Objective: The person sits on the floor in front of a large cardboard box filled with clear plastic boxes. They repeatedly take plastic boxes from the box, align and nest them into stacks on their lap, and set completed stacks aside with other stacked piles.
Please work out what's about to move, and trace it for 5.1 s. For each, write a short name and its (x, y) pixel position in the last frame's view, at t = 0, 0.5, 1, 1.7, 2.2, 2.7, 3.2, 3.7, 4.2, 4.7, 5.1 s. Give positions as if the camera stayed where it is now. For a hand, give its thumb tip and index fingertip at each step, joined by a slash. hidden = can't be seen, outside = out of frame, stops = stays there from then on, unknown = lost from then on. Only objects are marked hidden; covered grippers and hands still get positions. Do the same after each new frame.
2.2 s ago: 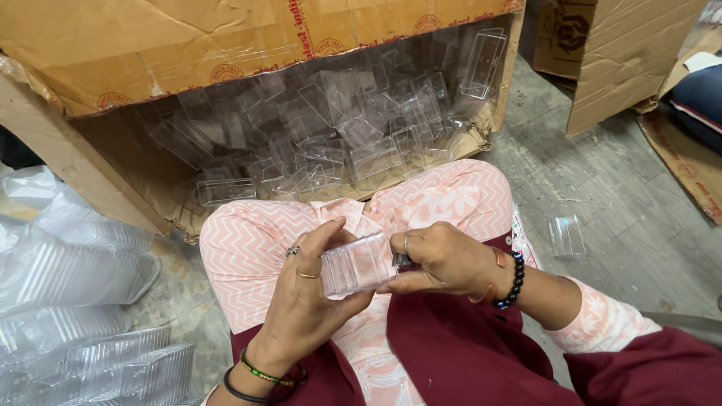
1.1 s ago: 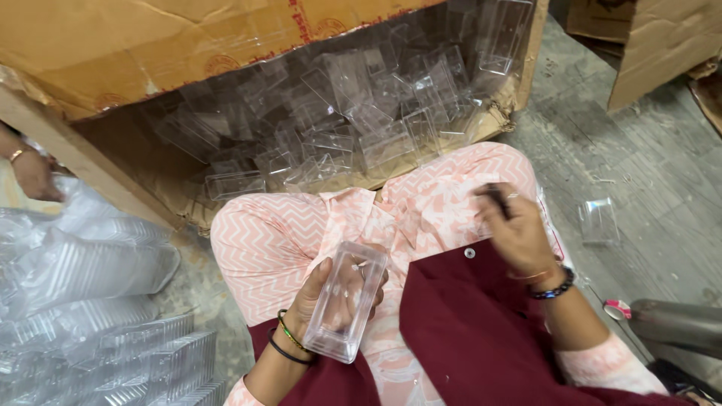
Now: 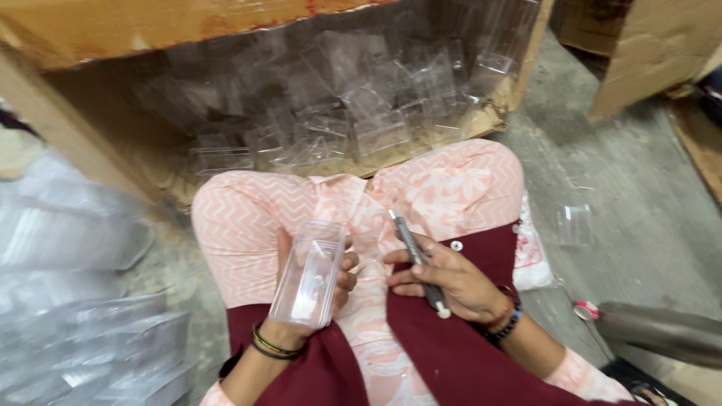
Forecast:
stack of nested clear plastic boxes: (309, 274) (339, 297) (360, 321) (368, 330) (370, 331) (369, 326) (369, 303) (368, 304) (375, 324) (373, 296) (347, 243)
dark utility knife: (419, 263) (428, 234) (419, 276) (407, 279) (413, 292) (419, 295) (419, 275) (410, 274) (411, 269) (426, 284) (410, 216)
left hand: (278, 231)/(349, 243) (318, 223)/(368, 260) (373, 260)/(403, 276) (384, 271)/(407, 287) (386, 267)/(408, 283) (383, 264)/(409, 263) (369, 255)/(390, 272) (367, 254)/(392, 273) (389, 270)/(407, 284) (365, 243)/(392, 256) (308, 221)/(357, 210)
right hand: (417, 263)/(399, 235) (435, 242)/(416, 216) (433, 332)/(414, 276) (423, 341)/(391, 275) (425, 341)/(378, 294) (420, 330)/(390, 299) (404, 292)/(410, 280) (404, 288)/(382, 268) (428, 334)/(412, 274) (417, 310)/(427, 275) (411, 220)/(399, 205)

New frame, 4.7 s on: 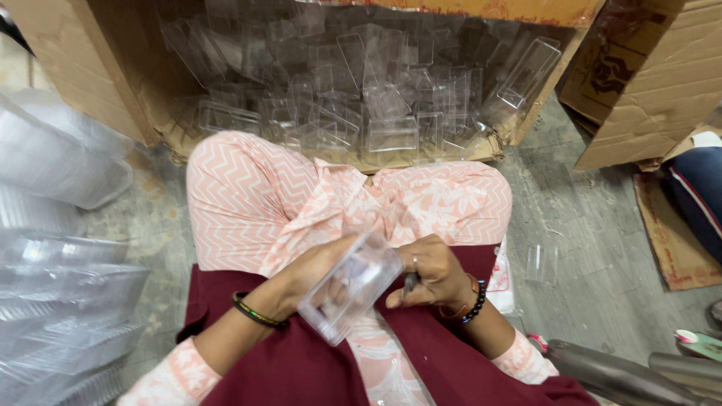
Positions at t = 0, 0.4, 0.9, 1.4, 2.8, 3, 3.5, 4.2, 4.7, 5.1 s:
stack of nested clear plastic boxes: (350, 288) (339, 229) (341, 233) (357, 260) (320, 219) (306, 217) (346, 265) (316, 218) (341, 213) (364, 211)
dark utility knife: (410, 282) (411, 213) (397, 263) (425, 164) hidden (405, 228) (387, 196) (521, 257) stops
clear plastic box: (393, 135) (393, 135) (393, 135) (393, 135) (393, 135) (393, 135) (393, 135) (393, 135) (412, 188) (380, 190)
left hand: (354, 234)/(376, 252) (308, 197)/(355, 199) (341, 223)/(345, 201) (364, 281)/(364, 224) (286, 213)/(316, 176) (303, 219)/(320, 182) (346, 275)/(368, 229) (312, 198)/(330, 192) (331, 187)/(342, 188) (365, 201)/(357, 182)
right hand: (393, 306)/(408, 276) (406, 220)/(397, 204) (403, 270)/(394, 241) (415, 172)/(415, 148) (349, 267)/(351, 251) (388, 246)/(381, 212) (399, 210)/(390, 185) (471, 177)/(480, 168) (423, 179)/(418, 188) (383, 193)/(390, 194)

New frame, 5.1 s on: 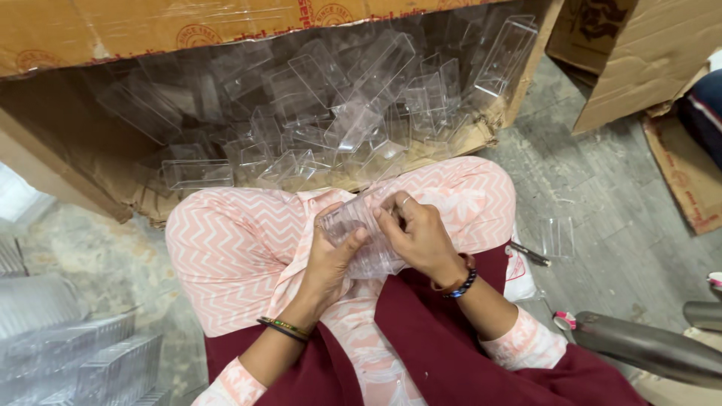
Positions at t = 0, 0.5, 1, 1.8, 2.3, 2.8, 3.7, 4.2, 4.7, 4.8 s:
stack of nested clear plastic boxes: (361, 237) (331, 235) (325, 234) (359, 213) (367, 223) (361, 240) (328, 279) (333, 238) (336, 243) (332, 254)
dark utility knife: (529, 253) (529, 253) (529, 253) (529, 253) (529, 253) (529, 253) (508, 246) (543, 200) (405, 228) (399, 247)
clear plastic box: hidden hidden hidden (400, 198) (395, 220) hidden hidden hidden hidden hidden
left hand: (359, 229)/(347, 205) (301, 222)/(337, 218) (299, 224)/(324, 215) (348, 196)/(360, 191) (344, 209)/(357, 198) (343, 230)/(361, 213) (315, 244)/(347, 247) (303, 228)/(337, 220) (323, 275)/(346, 224) (321, 285)/(349, 230)
right hand: (376, 215)/(384, 212) (549, 181)/(544, 176) (421, 134)/(470, 108) (431, 209)/(418, 190) (410, 226)/(400, 212) (386, 241)/(388, 207) (517, 241)/(519, 236) (524, 205)/(527, 201) (379, 242)/(382, 241) (377, 251)/(387, 248)

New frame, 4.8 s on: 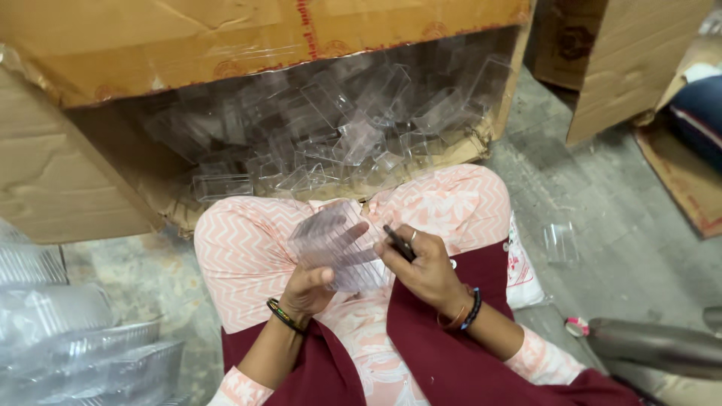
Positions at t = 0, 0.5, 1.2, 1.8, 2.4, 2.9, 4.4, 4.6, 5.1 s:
stack of nested clear plastic boxes: (338, 248) (367, 256) (360, 261) (337, 265) (336, 268) (335, 246) (366, 218) (361, 237) (341, 229)
dark utility knife: (399, 242) (444, 196) (417, 247) (395, 254) (541, 224) (532, 252) stops
left hand: (329, 273)/(354, 228) (365, 297)/(369, 237) (355, 301)/(361, 250) (344, 301)/(349, 259) (307, 278)/(347, 249) (308, 242)/(334, 236) (337, 206)/(358, 199) (339, 218)/(353, 214) (311, 218)/(329, 211)
right hand: (381, 248)/(390, 247) (445, 215)/(437, 195) (440, 249)/(414, 233) (424, 250)/(402, 232) (531, 219)/(536, 204) (476, 102)/(481, 102) (408, 208)/(399, 200) (392, 229)/(385, 213) (420, 163)/(434, 162)

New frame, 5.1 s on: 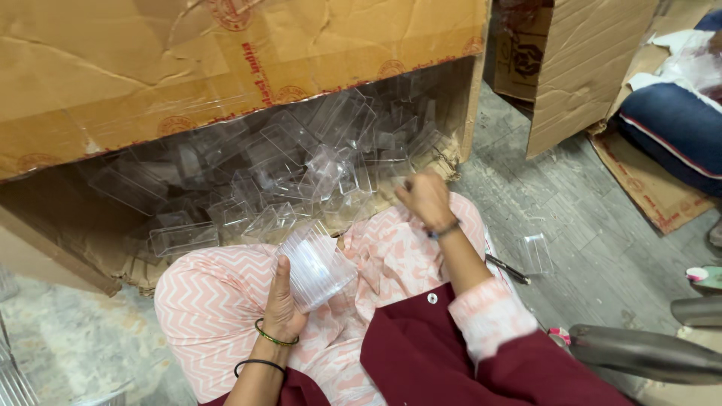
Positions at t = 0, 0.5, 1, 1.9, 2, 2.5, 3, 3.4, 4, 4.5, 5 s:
stack of nested clear plastic boxes: (316, 266) (320, 269) (309, 267) (299, 268) (308, 273) (282, 267) (290, 264) (292, 274) (286, 266) (336, 287) (344, 284)
clear plastic box: (394, 180) (347, 257) hidden hidden hidden hidden hidden hidden hidden hidden hidden
clear plastic box: hidden hidden (352, 125) (352, 125) (352, 125) (342, 126) (368, 253) (358, 297) (446, 215) (368, 276) hidden
left hand: (283, 260)/(303, 247) (290, 264)/(307, 242) (266, 267)/(310, 245) (271, 266)/(278, 248) (286, 264)/(284, 249) (238, 277)/(273, 251) (252, 270)/(270, 242) (281, 280)/(251, 255) (250, 280)/(272, 248) (306, 282)/(306, 252) (324, 279)/(310, 270)
right hand: (391, 189)/(405, 186) (342, 294)/(357, 227) (340, 295)/(344, 240) (330, 232)/(326, 233) (333, 251)/(329, 247) (337, 114)/(350, 121) (375, 250)/(369, 220) (355, 292)/(348, 278) (477, 239)/(476, 237) (401, 279)/(400, 261) (392, 254)/(388, 244)

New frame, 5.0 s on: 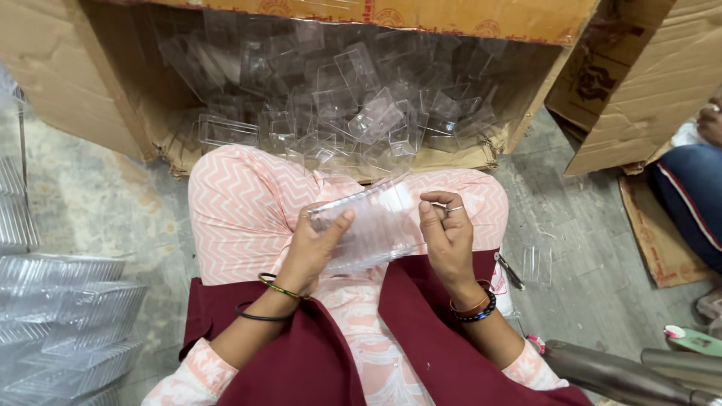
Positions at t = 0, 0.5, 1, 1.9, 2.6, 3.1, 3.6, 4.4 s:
stack of nested clear plastic boxes: (363, 226) (358, 223) (358, 219) (336, 251) (297, 217) (310, 218) (319, 224) (271, 237)
clear plastic box: (376, 115) (376, 115) (376, 115) (376, 115) (380, 121) (385, 158) (353, 210) hidden
left hand: (347, 214)/(332, 205) (329, 200)/(327, 200) (323, 200)/(326, 198) (309, 218)/(338, 224) (256, 209)/(272, 193) (269, 206)/(285, 189) (267, 216)/(285, 196) (179, 236)/(236, 209)
right hand: (420, 211)/(418, 201) (410, 218)/(407, 198) (395, 224)/(404, 196) (366, 273)/(382, 247) (388, 144)/(397, 127) (411, 177)/(409, 180) (363, 225)/(368, 224) (325, 203)/(294, 172)

